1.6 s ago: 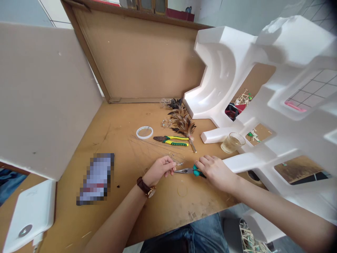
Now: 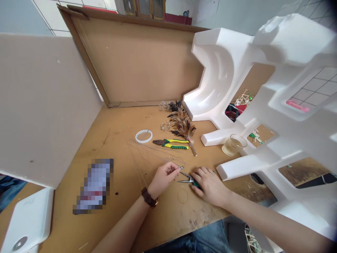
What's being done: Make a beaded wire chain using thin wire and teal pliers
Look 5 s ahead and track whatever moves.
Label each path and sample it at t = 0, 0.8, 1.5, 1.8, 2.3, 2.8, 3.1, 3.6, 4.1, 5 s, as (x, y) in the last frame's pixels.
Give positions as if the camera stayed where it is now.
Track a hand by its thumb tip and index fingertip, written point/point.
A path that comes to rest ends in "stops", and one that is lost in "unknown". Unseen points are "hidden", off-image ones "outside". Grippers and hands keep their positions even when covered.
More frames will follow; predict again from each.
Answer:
thin beaded wire loop: (180, 167) (177, 164) (176, 163) (176, 168) (175, 174) (174, 175) (174, 175) (174, 176) (177, 179) (172, 175)
left hand: (180, 170)/(177, 172) (169, 160)/(168, 161) (170, 159)/(172, 156) (169, 159)/(172, 163) (175, 164)/(178, 166) (175, 164)/(178, 165) (174, 162)/(177, 164) (175, 163)/(177, 164) (177, 167)/(179, 171) (171, 161)/(172, 164)
right hand: (194, 184)/(190, 176) (187, 158)/(187, 161) (180, 161)/(182, 163) (180, 167)/(182, 166) (184, 157)/(184, 162) (181, 161)/(183, 169) (181, 169)/(181, 173) (181, 172)/(178, 173) (182, 169)/(183, 179) (178, 185)/(177, 183)

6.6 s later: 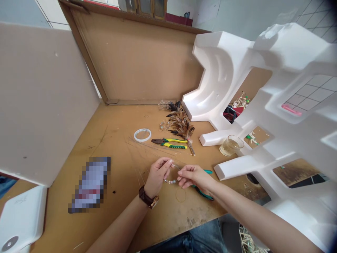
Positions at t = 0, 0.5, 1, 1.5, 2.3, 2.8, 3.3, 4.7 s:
thin beaded wire loop: (172, 174) (175, 174) (176, 176) (176, 175) (177, 176) (178, 175) (180, 173) (182, 179)
left hand: (171, 161)/(172, 163) (173, 162)/(174, 166) (172, 164)/(174, 168) (174, 164)/(175, 169) (174, 164)/(173, 168) (174, 166)/(174, 171) (174, 166)/(176, 170) (177, 172)/(175, 174)
right hand: (178, 174)/(180, 176) (181, 166)/(181, 168) (183, 169)/(179, 167) (184, 165)/(181, 167) (183, 164)/(182, 167) (184, 164)/(183, 169) (188, 168)/(184, 166) (184, 169)/(187, 172)

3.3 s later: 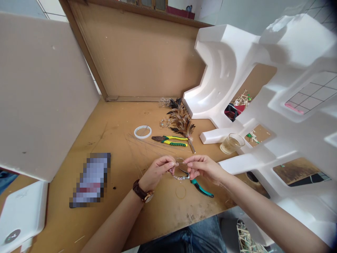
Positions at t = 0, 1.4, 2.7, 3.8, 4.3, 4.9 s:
teal needle-nose pliers: (195, 181) (195, 181) (195, 181) (193, 177) (202, 173) (203, 175)
thin beaded wire loop: (180, 171) (182, 177) (175, 176) stops
left hand: (174, 164)/(176, 167) (177, 169)/(176, 171) (173, 164)/(174, 163) (170, 168)/(179, 159) stops
right hand: (189, 165)/(184, 163) (185, 167)/(187, 169) (184, 167)/(182, 171) (200, 192)/(194, 169) (207, 183)/(201, 179) (210, 186)/(202, 176)

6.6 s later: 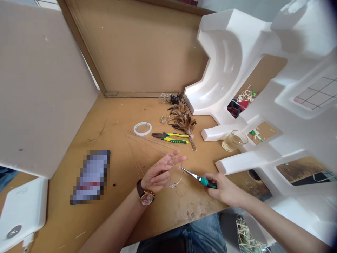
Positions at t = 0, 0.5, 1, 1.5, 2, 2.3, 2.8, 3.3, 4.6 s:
teal needle-nose pliers: (203, 181) (203, 182) (202, 183) (201, 183) (201, 186) (202, 186) (205, 180) (206, 181) (199, 172)
thin beaded wire loop: (175, 176) (174, 177) (173, 177) (172, 177) (171, 179) (173, 176) (179, 168) (179, 168) (176, 174)
left hand: (170, 168)/(177, 153) (169, 167)/(177, 153) (168, 166)/(175, 150) (168, 166)/(176, 151) (168, 166)/(176, 151) (170, 163)/(177, 152) (174, 157)/(180, 154) (176, 159)/(179, 158) (180, 162)/(180, 167)
right hand: (210, 191)/(208, 190) (210, 193)/(203, 189) (207, 194)/(200, 192) (207, 194)/(200, 192) (206, 196)/(203, 194) (207, 196)/(205, 194) (209, 190)/(207, 188) (210, 191)/(209, 189) (200, 185)/(189, 177)

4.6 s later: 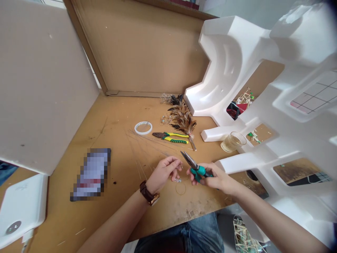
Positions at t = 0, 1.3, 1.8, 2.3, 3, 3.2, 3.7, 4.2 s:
teal needle-nose pliers: (200, 171) (204, 173) (204, 174) (209, 177) (208, 176) stops
thin beaded wire loop: (177, 173) (179, 172) (180, 172) stops
left hand: (181, 160)/(181, 165) (180, 160)/(180, 164) (181, 161)/(181, 165) (180, 162)/(181, 165) (184, 168)/(182, 170) stops
right hand: (201, 183)/(189, 175) (210, 182)/(204, 169) (212, 182)/(205, 173) (217, 184)/(207, 177) (215, 184)/(207, 173) (211, 182)/(206, 168) (213, 175)/(207, 165) (211, 180)/(207, 166)

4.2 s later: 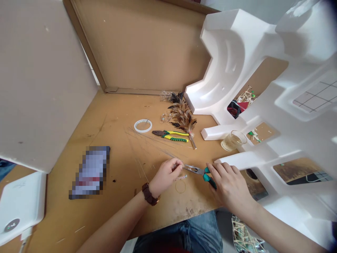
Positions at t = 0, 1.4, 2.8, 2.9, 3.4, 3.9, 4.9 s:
teal needle-nose pliers: (207, 174) (211, 173) (212, 172) (212, 172) (213, 174) (213, 173) (215, 161)
thin beaded wire loop: (182, 172) (184, 182) (184, 179) (184, 179) (184, 180) (185, 181) (180, 167)
left hand: (183, 166)/(183, 169) (185, 170)/(184, 173) (186, 167)/(184, 172) (186, 168)/(184, 173) (186, 169)/(185, 173) (186, 169)/(184, 174) (180, 158)/(177, 161)
right hand: (212, 179)/(207, 165) (217, 178)/(211, 167) (225, 174)/(216, 169) (225, 175)/(217, 171) (220, 179)/(219, 174) (222, 175)/(218, 171) (218, 167)/(215, 161)

